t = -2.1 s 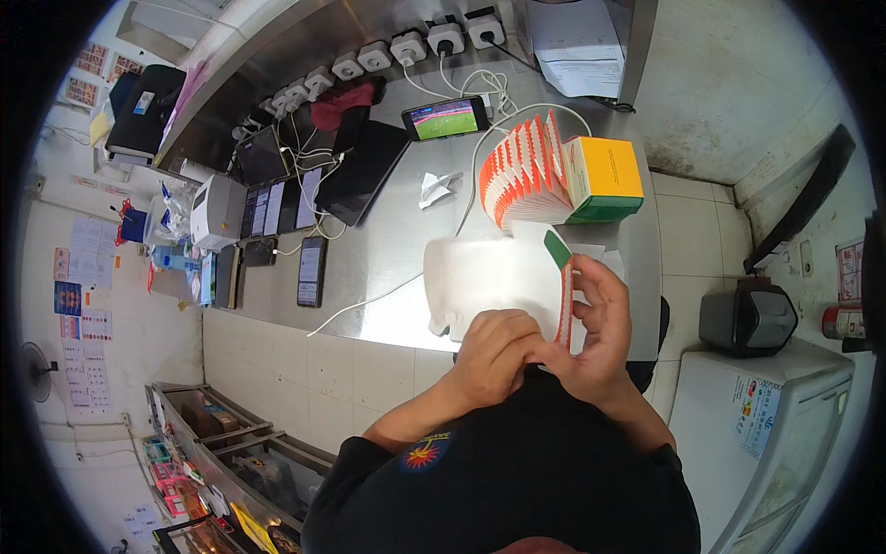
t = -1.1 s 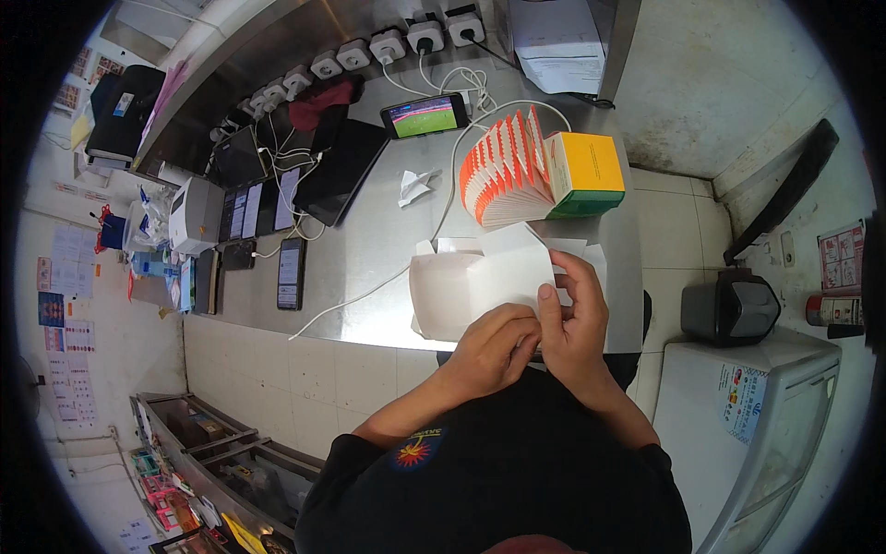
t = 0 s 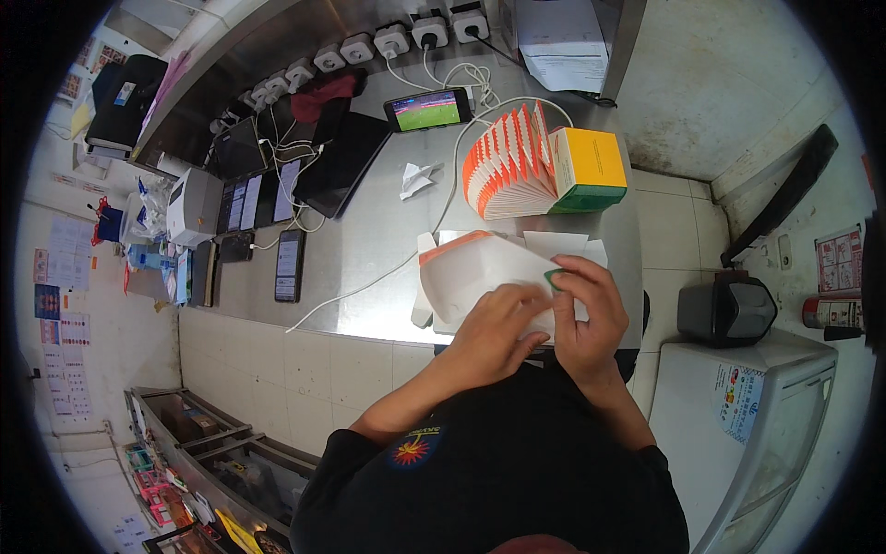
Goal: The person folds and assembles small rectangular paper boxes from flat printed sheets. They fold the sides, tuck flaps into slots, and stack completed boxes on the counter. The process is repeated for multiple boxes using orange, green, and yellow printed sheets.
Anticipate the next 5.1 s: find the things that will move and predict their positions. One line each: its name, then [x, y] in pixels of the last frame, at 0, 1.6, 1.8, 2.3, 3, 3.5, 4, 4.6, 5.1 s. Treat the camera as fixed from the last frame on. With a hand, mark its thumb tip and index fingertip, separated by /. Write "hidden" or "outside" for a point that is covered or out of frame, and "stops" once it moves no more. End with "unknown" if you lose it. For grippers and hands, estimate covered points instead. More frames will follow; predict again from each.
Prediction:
orange, green and yellow paper box: [485, 277] [462, 316] [460, 293] [454, 296] [457, 281] [456, 290] [452, 299] [440, 306] [438, 299]
left hand: [542, 333]/[542, 311] [531, 324]/[532, 305] [528, 315]/[529, 299] [530, 315]/[532, 303] [530, 306]/[528, 299] [529, 308]/[527, 302] [532, 315]/[534, 307] [521, 315]/[520, 298] [519, 325]/[517, 302]
right hand: [560, 284]/[557, 277] [553, 314]/[556, 305] [554, 312]/[553, 305] [550, 315]/[550, 306] [549, 302]/[549, 297] [542, 309]/[544, 297] [545, 315]/[549, 304] [525, 328]/[531, 308] [520, 329]/[525, 313]

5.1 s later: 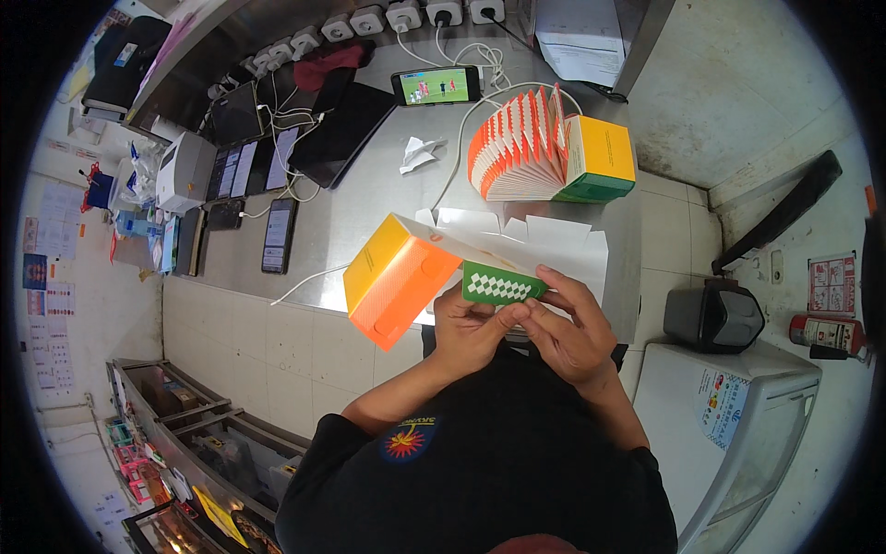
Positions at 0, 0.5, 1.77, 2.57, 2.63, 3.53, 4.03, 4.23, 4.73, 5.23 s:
orange, green and yellow paper box: [436, 277] [497, 228] [506, 316] [539, 289] [538, 286] [584, 152] [574, 153] [575, 156] [583, 160] [552, 155]
orange, green and yellow paper box sheet: [533, 242] [533, 242] [533, 242] [533, 242] [533, 242] [533, 242] [533, 242] [512, 276] [507, 283] [584, 259]
left hand: [519, 310]/[517, 287] [489, 291]/[466, 249] [515, 249]/[513, 264] [512, 280]/[505, 288] [507, 280]/[498, 268] [555, 330]/[553, 292] [547, 316]/[555, 298] [548, 316]/[551, 300] [545, 306]/[542, 297] [601, 311]/[599, 287]
right hand: [520, 315]/[527, 298] [532, 310]/[550, 290] [557, 279]/[552, 280] [574, 281]/[553, 285] [568, 283]/[546, 286] [571, 153]/[571, 121] [566, 150]/[563, 123] [564, 156]/[561, 125] [602, 160]/[594, 122] [577, 318]/[613, 308]

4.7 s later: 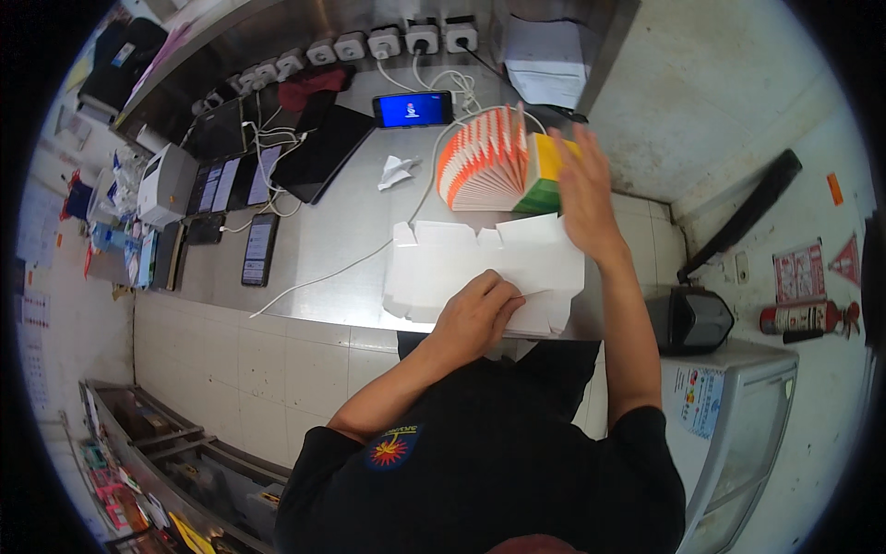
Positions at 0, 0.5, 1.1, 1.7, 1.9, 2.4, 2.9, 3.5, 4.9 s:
orange, green and yellow paper box: [547, 169] [521, 152] stops
orange, green and yellow paper box sheet: [485, 269] [557, 223] [555, 220] [558, 203] [526, 218] [558, 209] [511, 219] [529, 224] [509, 227]
left hand: [517, 306]/[514, 297] [571, 295]/[567, 274] [593, 333]/[587, 286] [570, 312]/[575, 286] [574, 314]/[578, 271] [569, 307]/[581, 282] [567, 309]/[574, 289] [570, 315]/[579, 300] [561, 307]/[563, 292]
right hand: [564, 170]/[557, 138] [549, 309]/[581, 293] [568, 328]/[605, 314] [614, 305]/[618, 290] [617, 305]/[623, 296] [607, 315]/[611, 301] [590, 310]/[590, 302] [594, 316]/[593, 309] [572, 308]/[577, 298]

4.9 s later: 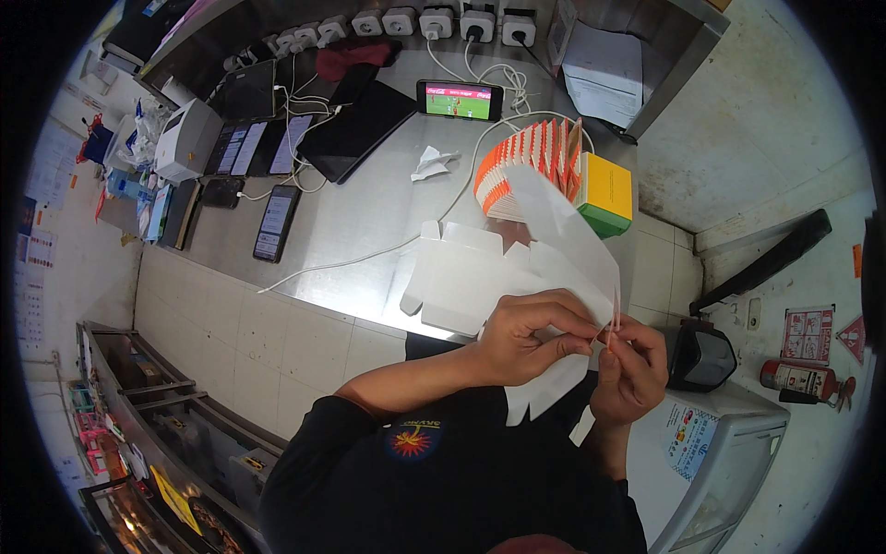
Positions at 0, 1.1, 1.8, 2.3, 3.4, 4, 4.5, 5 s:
orange, green and yellow paper box sheet: [568, 284] [579, 280] [618, 281] [571, 299] [548, 288] [553, 282] [554, 287] [559, 293]
left hand: [587, 347]/[592, 334] [588, 352]/[589, 331] [579, 350]/[598, 328] [576, 362]/[565, 303] [566, 314]/[567, 308] [569, 317]/[581, 309] [582, 371]/[596, 319] [559, 363]/[571, 298]
right hand: [597, 349]/[604, 341] [577, 348]/[592, 343] [586, 359]/[635, 326] [553, 365]/[570, 342] [588, 321]/[595, 313] [584, 323]/[592, 314] [596, 320]/[604, 317] [584, 316]/[597, 308]

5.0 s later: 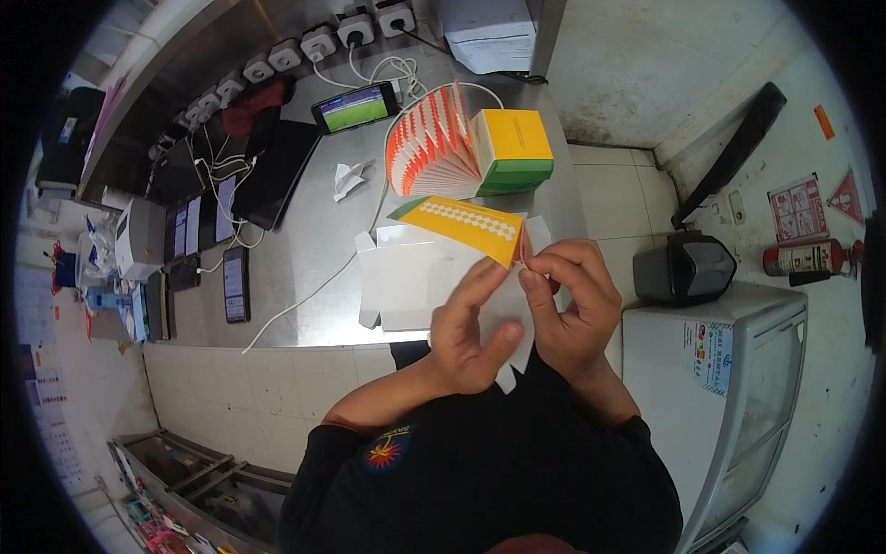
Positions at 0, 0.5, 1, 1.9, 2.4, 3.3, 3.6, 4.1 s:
orange, green and yellow paper box sheet: [485, 263] [472, 271] [468, 280] [443, 263] [428, 299] [407, 300] [409, 262] [397, 286]
left hand: [513, 331]/[497, 263] [502, 324]/[497, 270] [489, 284]/[475, 260] [490, 338]/[495, 337] [431, 284]/[447, 268] [472, 303]/[464, 282] [474, 295]/[468, 275] [469, 302]/[459, 285]
right hand: [520, 276]/[529, 264] [518, 272]/[523, 260] [515, 286]/[521, 273] [536, 302]/[564, 246] [482, 330]/[480, 332] [507, 293]/[501, 285] [493, 289]/[485, 281] [482, 305]/[493, 295]

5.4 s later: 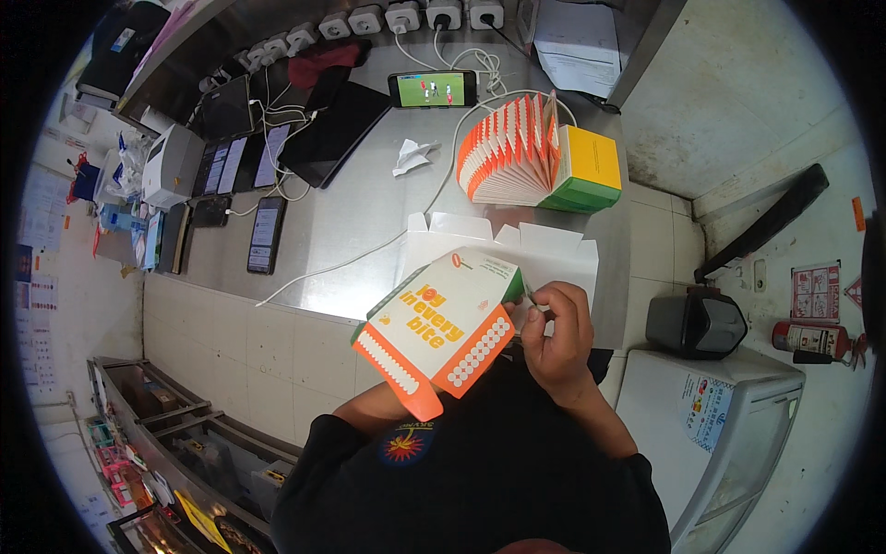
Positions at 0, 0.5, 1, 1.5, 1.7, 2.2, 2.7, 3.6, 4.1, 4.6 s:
orange, green and yellow paper box sheet: [443, 319] [440, 302] [451, 268] [461, 290] [471, 279] [488, 268] [502, 257] [482, 267] stops
left hand: [467, 315]/[494, 289] [490, 316]/[501, 281] [509, 299]/[506, 280] [509, 318]/[518, 292] [525, 329]/[536, 309] [513, 320]/[514, 288] [444, 279]/[438, 274] [514, 315]/[513, 305] stops
right hand: [533, 308]/[537, 293] [530, 301]/[534, 289] [522, 304]/[529, 295] [537, 299]/[541, 289] [538, 296]/[548, 290] [528, 331]/[576, 268] [541, 318]/[551, 289] [535, 322]/[548, 307] [532, 316]/[542, 305] [528, 318]/[538, 305]

